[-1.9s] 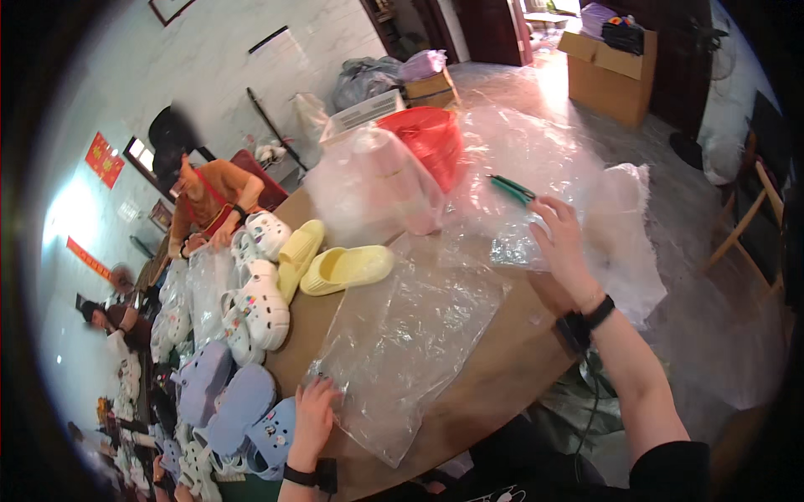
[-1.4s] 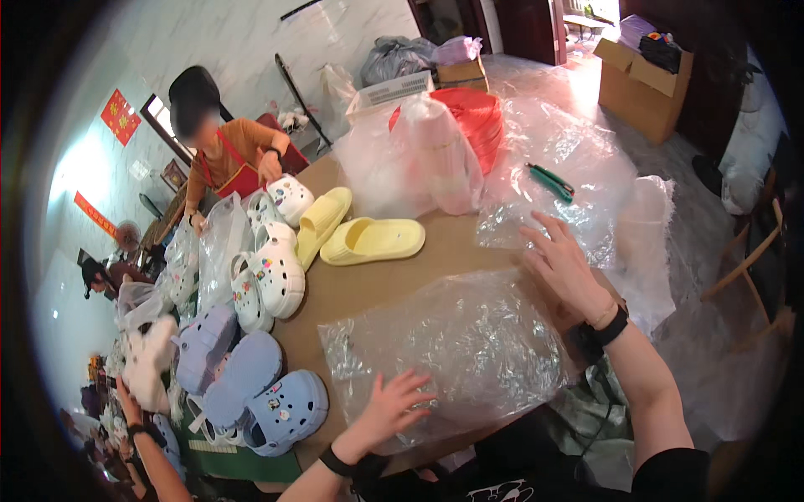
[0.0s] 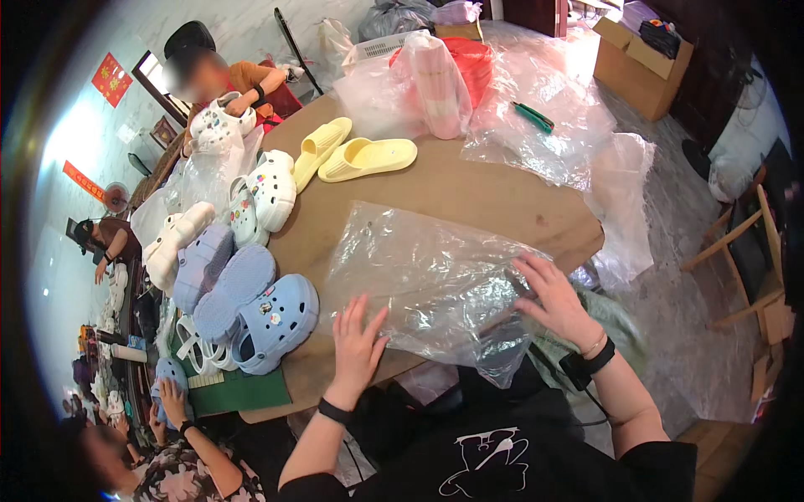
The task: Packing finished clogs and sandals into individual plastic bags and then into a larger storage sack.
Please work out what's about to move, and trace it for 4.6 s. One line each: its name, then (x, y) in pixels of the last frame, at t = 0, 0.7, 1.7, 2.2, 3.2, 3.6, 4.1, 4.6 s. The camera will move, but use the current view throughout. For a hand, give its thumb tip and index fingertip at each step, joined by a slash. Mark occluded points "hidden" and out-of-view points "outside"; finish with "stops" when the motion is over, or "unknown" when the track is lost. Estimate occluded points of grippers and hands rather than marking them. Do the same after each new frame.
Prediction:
clear plastic bag: (433, 289) (426, 274) (395, 275) (403, 270) (394, 278) stops
light blue clog with charms: (234, 290) (234, 290) (234, 290) (232, 295) (249, 353) (239, 372) (262, 373) (277, 377)
light blue clog with charms: (275, 324) (275, 324) (275, 324) (275, 324) (317, 338) (306, 340) (334, 349) (336, 351)
left hand: (394, 346)/(386, 309) (410, 320)/(397, 284) (366, 339)/(347, 314) (242, 323)/(207, 312) (258, 423)/(247, 403) (256, 418)/(271, 401) (271, 426)/(269, 417) (288, 407)/(283, 395)
right hand: (519, 307)/(516, 263) (526, 293)/(529, 280) (469, 291)/(468, 285) (484, 274)/(480, 266) (338, 394)/(304, 376) (322, 381)/(295, 366) (315, 339)/(298, 336) (317, 349)/(299, 347)

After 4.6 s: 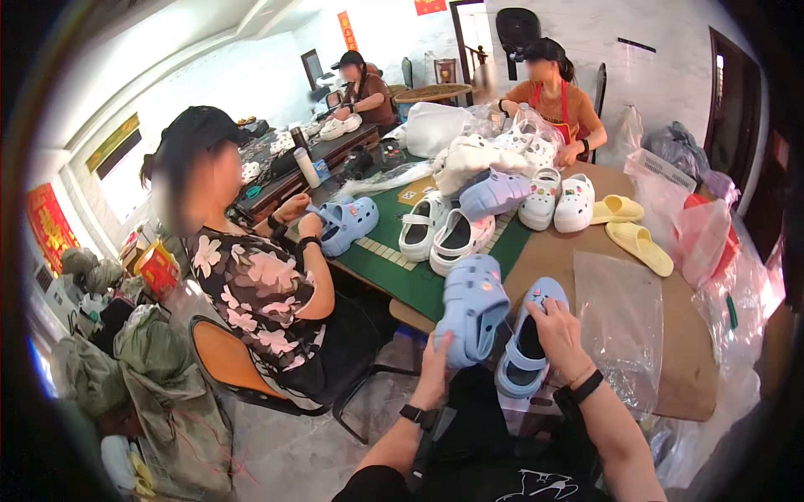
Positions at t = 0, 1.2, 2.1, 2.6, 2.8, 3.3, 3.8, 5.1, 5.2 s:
clear plastic bag: (619, 326) (619, 326) (619, 326) (621, 322) (611, 316) (598, 304) (612, 289) (654, 300) (658, 305)
light blue clog with charms: (472, 310) (484, 328) (691, 390) (593, 441) (597, 425) (589, 402) (581, 388) (605, 378) (603, 380)
light blue clog with charms: (533, 336) (538, 319) (677, 312) (631, 391) (639, 386) (635, 381) (628, 371) hidden hidden
left hand: (456, 335)/(447, 324) (467, 365)/(467, 356) (559, 369)/(564, 341) (563, 348)/(570, 342) (562, 345)/(567, 340) (586, 365)/(599, 352) (591, 373)/(607, 368) (624, 401)/(644, 396) (614, 420)/(632, 413)
right hand: (541, 321)/(531, 308) (502, 335)/(526, 322) (710, 412)/(712, 389) (627, 442)/(640, 432) (626, 432)/(641, 419) (614, 415)/(628, 407) (605, 409)/(618, 403) (618, 401)/(606, 385) (617, 404)/(604, 389)

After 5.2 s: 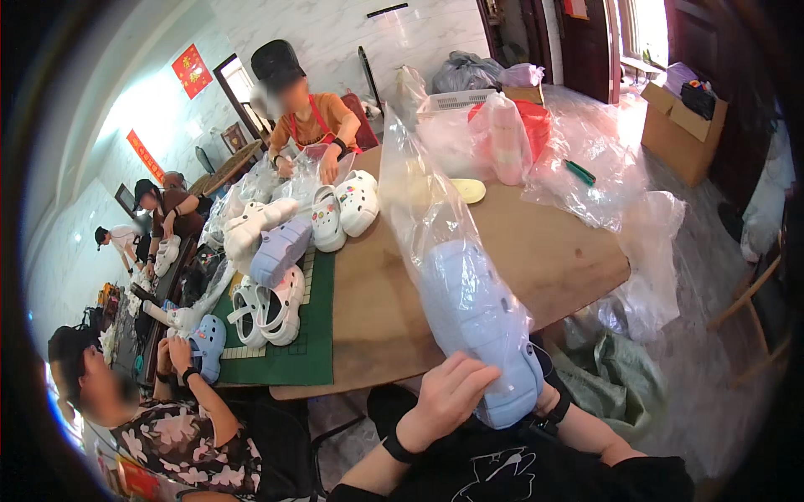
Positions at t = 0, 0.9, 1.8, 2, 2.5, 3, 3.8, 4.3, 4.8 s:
clear plastic bag: (446, 257) (487, 228) (442, 277) (445, 288) (449, 294) (454, 298) (447, 297) stops
light blue clog with charms: (480, 333) (469, 308) (431, 318) (431, 319) (438, 323) (447, 319) (432, 324) (430, 326) (433, 331)
light blue clog with charms: hidden (526, 286) (456, 282) (458, 285) (467, 289) (471, 283) (469, 290) stops
left hand: (487, 381)/(496, 369) (451, 375)/(454, 377) (470, 382)/(467, 371) (445, 382)/(420, 368) (417, 355)/(405, 349) (444, 376)/(436, 373) (464, 367)/(463, 345) (477, 378)/(465, 348) (477, 387)/(466, 355)
right hand: (507, 345)/(486, 340) (526, 325)/(508, 318) (467, 317)/(471, 295) (466, 316)/(471, 290) (467, 318)/(475, 294) (477, 308)/(482, 288) (473, 320)/(479, 295) (470, 330)/(478, 301) (474, 342)/(482, 307)

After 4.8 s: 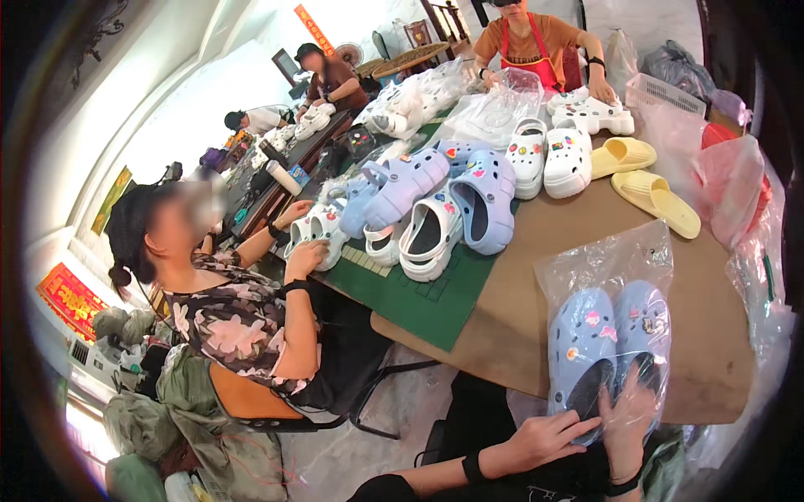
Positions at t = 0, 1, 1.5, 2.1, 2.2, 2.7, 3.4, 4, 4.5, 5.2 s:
clear plastic bag: (609, 333) (596, 336) (595, 335) (608, 352) (606, 347) (617, 347) (625, 337) (617, 370) (687, 414) (634, 456)
light blue clog with charms: (583, 360) (566, 352) (561, 349) (572, 335) (573, 337) (592, 321) (601, 329) (590, 365) (682, 412) (631, 452)
light blue clog with charms: (642, 348) (628, 346) (620, 330) (634, 329) (633, 324) (648, 322) (658, 338) (646, 345) (735, 406) (656, 454)
left hand: (580, 446)/(598, 414) (593, 421)/(605, 390) (625, 414)/(656, 394) (595, 421)/(629, 396) (582, 414)/(601, 372) (579, 393)/(579, 350) (540, 351)/(544, 323) (545, 413)/(560, 406) (590, 492)/(624, 463) (631, 443)/(637, 436)
right hand: (606, 394)/(636, 364) (650, 407)/(679, 380) (660, 392)/(659, 387) (676, 415)/(669, 418) (674, 415)/(667, 418) (665, 425)/(677, 410) (686, 367)/(688, 351) (638, 388)/(663, 368) (676, 482)/(693, 452) (632, 477)/(640, 464)

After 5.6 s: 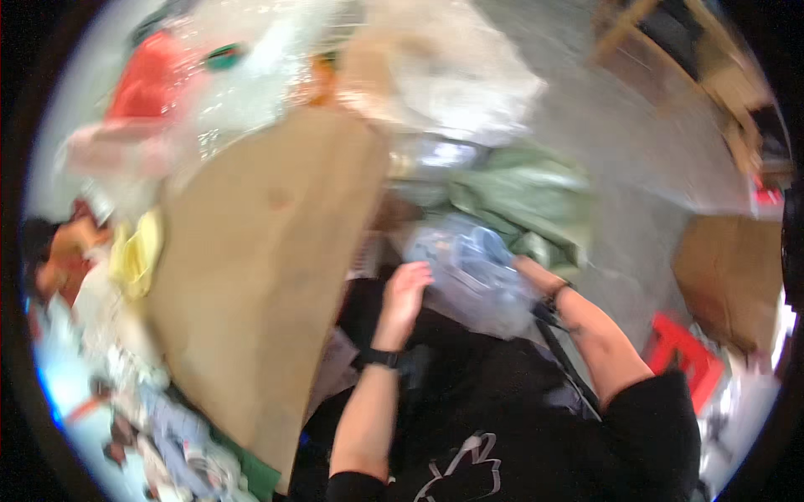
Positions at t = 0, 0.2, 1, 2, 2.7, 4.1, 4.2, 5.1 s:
clear plastic bag: (475, 274) (505, 259) (545, 280) (554, 255) hidden hidden hidden hidden
light blue clog with charms: (462, 279) (497, 265) (544, 288) (542, 263) hidden hidden hidden hidden
light blue clog with charms: (484, 248) (516, 237) hidden (552, 230) hidden hidden hidden hidden
green woven sack: (525, 203) (525, 203) (460, 267) (489, 371) (486, 362) (443, 319) stops
left hand: (424, 275)/(427, 264) (425, 251)/(428, 249) (435, 269)/(434, 248) (443, 425)/(466, 397) (346, 452)/(347, 395) (264, 400)/(250, 395) (266, 403)/(252, 400) (282, 405)/(265, 403)
right hand: (512, 264)/(506, 268) (557, 267)/(544, 271) (548, 303)/(535, 301) (578, 259)/(581, 257) (519, 202)/(535, 201) (585, 131)/(595, 131) (566, 124)/(576, 123) (165, 262)/(164, 256)

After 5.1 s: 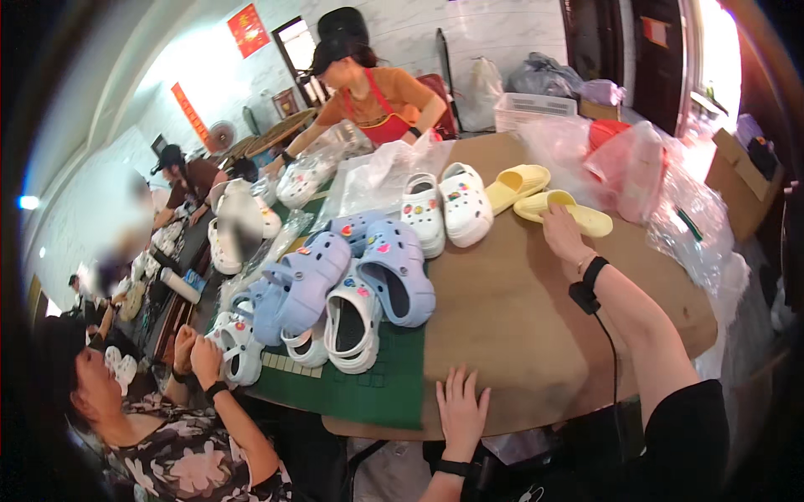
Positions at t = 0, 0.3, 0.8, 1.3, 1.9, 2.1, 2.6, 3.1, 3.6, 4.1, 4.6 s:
pair of yellow slide sandals: (543, 203) (617, 258) (630, 349) (614, 338) (618, 340) (618, 340) (618, 340) (621, 337) (648, 319) (684, 349) (626, 395)
clear plastic bag: hidden hidden hidden hidden (680, 235) (680, 235) (613, 282) (505, 321) (537, 351) (547, 332) (562, 304)
left hand: (489, 390)/(476, 373) (476, 386)/(465, 371) (554, 347)/(543, 317) (569, 371)/(556, 350) (666, 280)/(661, 276) (675, 270)/(670, 269) (532, 292)/(530, 275) (511, 373)/(502, 340) (502, 414)/(508, 393) (563, 371)/(555, 344) (552, 375)/(546, 363)
right hand: (547, 224)/(547, 220) (617, 292)/(614, 279) (656, 395)/(658, 375) (634, 341)/(634, 334) (693, 244)/(696, 237) (688, 241)/(691, 233) (692, 232)/(697, 220) (644, 336)/(651, 326) (650, 314)/(660, 313) (696, 355)/(698, 351) (638, 401)/(646, 394)

